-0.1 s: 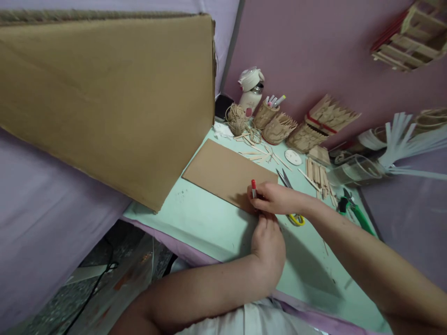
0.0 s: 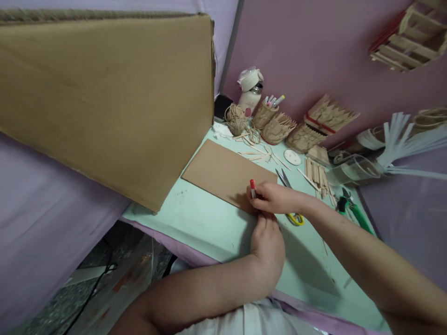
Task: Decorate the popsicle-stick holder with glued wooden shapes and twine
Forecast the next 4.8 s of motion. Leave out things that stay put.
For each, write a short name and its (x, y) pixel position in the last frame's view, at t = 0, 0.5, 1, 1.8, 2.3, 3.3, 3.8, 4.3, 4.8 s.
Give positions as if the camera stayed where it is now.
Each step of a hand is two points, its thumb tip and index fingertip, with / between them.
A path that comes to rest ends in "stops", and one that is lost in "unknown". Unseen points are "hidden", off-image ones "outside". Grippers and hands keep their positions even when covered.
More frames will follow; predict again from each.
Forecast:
red pen: (253, 191) (250, 191) (268, 183) (291, 191) (331, 202) (339, 205) (345, 207) stops
small cardboard circle: hidden hidden hidden (262, 206) (263, 207) (258, 188) (292, 215) (298, 210) (326, 207)
small rectangular cardboard sheet: (227, 175) (227, 175) (227, 175) (227, 175) (227, 175) (227, 175) (227, 175) (227, 175) (236, 176)
left hand: (273, 232)/(272, 214) (273, 230)/(272, 213) (272, 227)/(269, 211) (271, 229)/(271, 211) (272, 231)/(272, 211) (260, 197)/(253, 177) (276, 232)/(273, 208) (236, 208)/(237, 202) (253, 193)/(249, 200)
right hand: (253, 202)/(255, 205) (252, 203)/(254, 205) (262, 189)/(264, 192) (281, 192)/(279, 200) (318, 199)/(311, 201) (343, 209)/(342, 196) (297, 214)/(289, 211) (308, 209)/(295, 204) (333, 208)/(322, 208)

